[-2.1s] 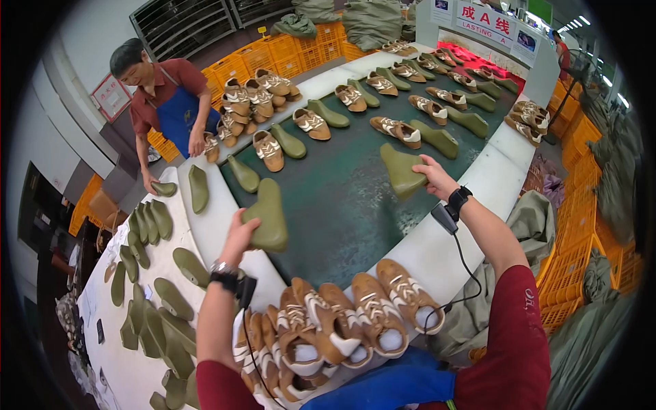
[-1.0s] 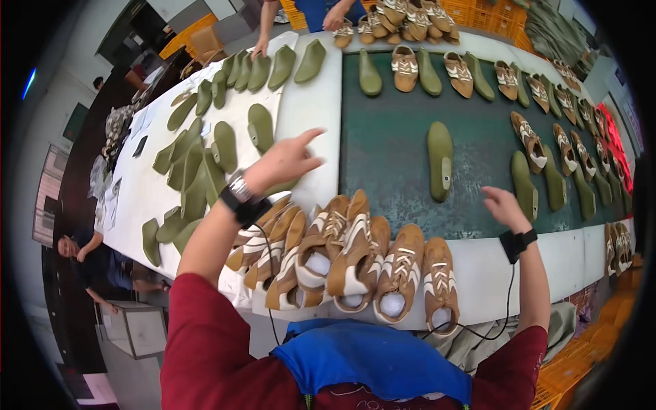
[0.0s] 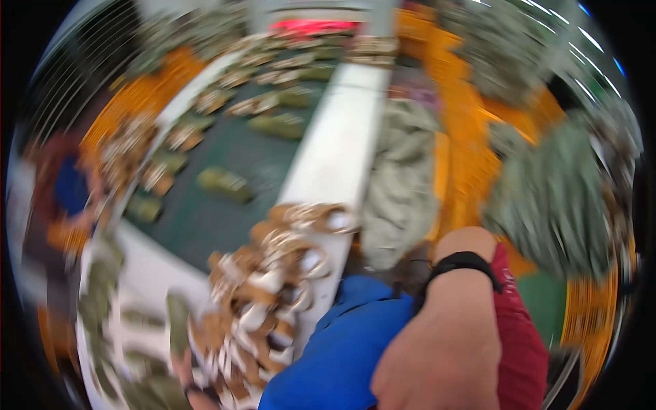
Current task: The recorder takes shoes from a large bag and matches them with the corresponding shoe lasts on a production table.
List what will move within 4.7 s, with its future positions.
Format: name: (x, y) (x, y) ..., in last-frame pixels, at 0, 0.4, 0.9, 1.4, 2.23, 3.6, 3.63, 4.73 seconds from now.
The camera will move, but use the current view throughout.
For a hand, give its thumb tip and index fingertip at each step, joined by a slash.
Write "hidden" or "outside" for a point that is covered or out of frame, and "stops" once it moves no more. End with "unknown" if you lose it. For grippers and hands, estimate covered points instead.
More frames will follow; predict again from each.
green shoe last: (179, 320) (179, 320) (179, 320) (179, 320) (182, 322) (202, 215) (204, 209) (208, 203)
brown and white sneaker: (313, 217) (313, 217) (313, 217) (313, 217) (313, 217) (313, 217) (313, 217) (279, 177)
left hand: (189, 353)/(177, 345) (189, 343)/(180, 330) (203, 391)/(185, 386) outside (220, 382)/(202, 382) (277, 293)/(244, 299) (277, 288)/(243, 295) (291, 205)/(265, 201)

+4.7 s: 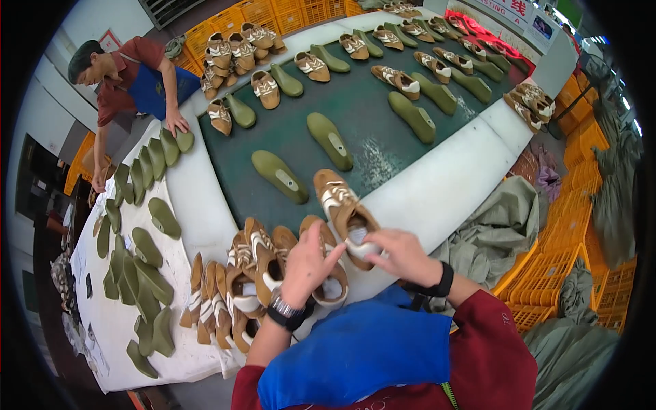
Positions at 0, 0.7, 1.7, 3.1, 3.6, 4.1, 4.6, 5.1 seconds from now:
green shoe last: (280, 176) (280, 176) (280, 176) (280, 176) (280, 176) (283, 167) (291, 166) (291, 166)
brown and white sneaker: (346, 215) (355, 88) stops
brown and white sneaker: (264, 261) (261, 257) (240, 258) (238, 250) (302, 166) (307, 126) stops
brown and white sneaker: (243, 275) (243, 275) hidden hidden (243, 265) (246, 270) (221, 271) (229, 268)
left hand: (340, 247)/(320, 224) (269, 284)/(248, 274) (237, 284)/(225, 272) (232, 284)/(239, 274) (253, 270)/(233, 249) (234, 287)/(227, 279) (218, 289)/(207, 279) (197, 288)/(184, 274)
right hand: (368, 259)/(365, 239) (333, 147)/(332, 132) (265, 217)/(259, 201) (278, 235)/(267, 216) (318, 183)/(316, 175) (288, 180)/(282, 177) (243, 280)/(217, 273) (259, 296)/(247, 305)

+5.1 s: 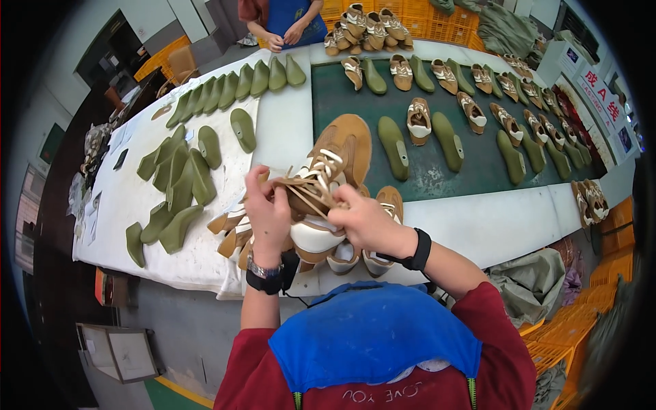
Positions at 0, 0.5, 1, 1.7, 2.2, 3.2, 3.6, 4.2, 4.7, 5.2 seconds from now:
green shoe last: (393, 147) (393, 147) (393, 147) (396, 141) (418, 145) stops
green shoe last: (243, 130) (243, 130) (243, 130) (243, 130) (243, 130) (241, 124) (309, 131) (347, 154) stops
brown and white sneaker: (328, 184) (344, 174) (366, 149) (359, 119) (359, 119) hidden hidden hidden hidden hidden
brown and white sneaker: hidden hidden (303, 225) (303, 225) (303, 225) (303, 225) (303, 225) (303, 225) (309, 233) (312, 207)
left hand: (277, 190)/(272, 170) (316, 197)/(329, 191) (312, 200)/(307, 176) (456, 329)/(483, 299) (267, 262)/(268, 239) (211, 231)/(205, 220) (208, 224)/(203, 209) (302, 242)/(294, 212) (316, 242)/(310, 206) (300, 223)/(288, 195)
right hand: (342, 224)/(327, 226) (374, 175)/(378, 155) (369, 160)/(369, 154) (404, 173)/(400, 170) (388, 218)/(380, 213) (240, 143)/(242, 126) (315, 148)/(319, 127) (329, 209)/(325, 194) (322, 259)/(316, 251) (314, 238)/(316, 204)

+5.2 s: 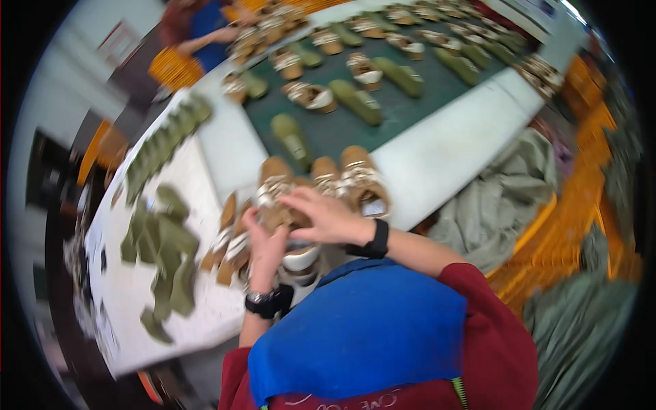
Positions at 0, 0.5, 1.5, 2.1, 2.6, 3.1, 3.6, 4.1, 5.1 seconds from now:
green shoe last: (182, 287) (182, 287) (182, 287) (182, 287) (182, 287) (182, 287) (182, 287) (182, 287) (183, 304)
brown and white sneaker: (282, 205) (259, 241) (254, 224) (263, 133) (262, 125) stops
brown and white sneaker: (365, 182) (365, 182) (365, 182) (365, 182) (365, 182) (366, 190) (348, 157) (279, 273) (279, 234)
brown and white sneaker: (219, 234) (219, 234) (219, 234) (222, 244) (229, 245) (232, 253) (245, 244) (253, 235) (253, 235)
brown and white sneaker: (236, 246) (236, 246) (236, 246) (244, 243) (245, 253) (249, 249) (262, 234) hidden hidden
left hand: (280, 226)/(255, 208) (249, 248)/(248, 250) (243, 245)/(246, 238) (239, 270)/(222, 256) (239, 276)/(211, 252) (254, 266)/(232, 260) (271, 259)/(243, 245) (291, 290)/(270, 289) (253, 368)/(241, 365)
right hand: (298, 231)/(283, 199) (272, 236)/(256, 231) (277, 215)/(266, 203) (282, 146)/(279, 138) (338, 146)/(328, 141) (383, 208)/(380, 185) (376, 174)/(368, 151) (314, 270)/(288, 259) (195, 267)/(186, 264)

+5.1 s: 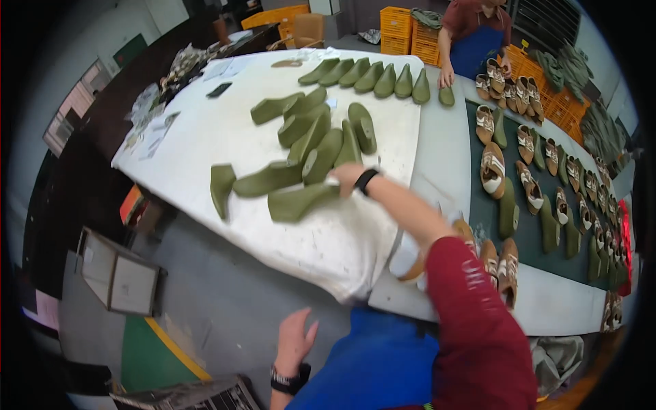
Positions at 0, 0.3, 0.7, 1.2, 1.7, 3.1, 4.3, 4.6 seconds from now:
green shoe last: (300, 202) (293, 210) (302, 221) (328, 208) (428, 219) (463, 172) stops
green shoe last: (348, 147) (348, 147) (348, 147) (348, 147) (348, 147) (362, 166) (389, 183) (389, 183)
brown and white sneaker: (408, 258) (408, 258) (408, 258) (408, 258) hidden (410, 236) (438, 234) (451, 235)
left hand: (316, 320)/(308, 307) (281, 299)/(272, 282) (259, 205)/(279, 204) (306, 199)/(334, 224) (417, 226)/(426, 214) (363, 181)/(367, 161) (435, 217)/(456, 238) (439, 219)/(456, 234)
right hand: (352, 192)/(344, 180) (321, 219)/(315, 202) (320, 232)/(309, 227) (368, 166)/(376, 161) (422, 240)/(422, 236) (419, 251)/(425, 245) (452, 272)/(472, 256) (448, 269)/(472, 245)

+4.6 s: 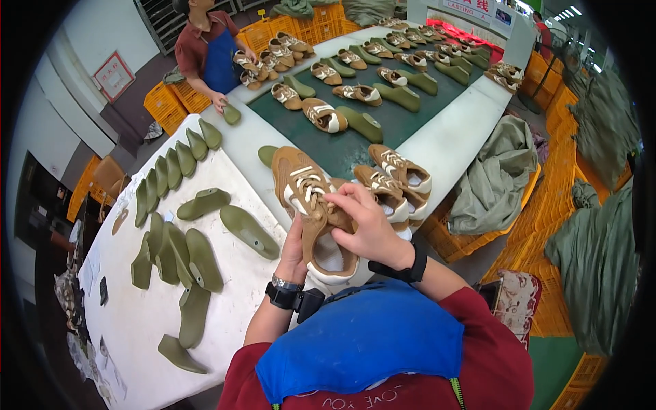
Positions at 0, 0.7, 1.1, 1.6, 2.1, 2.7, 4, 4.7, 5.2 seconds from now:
brown and white sneaker: (313, 210) (322, 213) (323, 213) (332, 212) (327, 219) (328, 214) (332, 226) stops
left hand: (296, 210)/(321, 202) (307, 227)/(297, 203) (305, 226)/(302, 210) (314, 228)/(322, 214) (317, 240)/(323, 238) (317, 234)/(315, 218) (319, 233)/(318, 232) (328, 244)/(321, 227) (314, 225)/(316, 215)
right hand: (339, 231)/(329, 198) (329, 226)/(312, 211) (328, 226)/(316, 219) (335, 224)/(328, 214) (346, 209)/(343, 205) (331, 220)/(329, 204) (329, 218)/(326, 217) (337, 232)/(326, 211) (344, 228)/(343, 217)

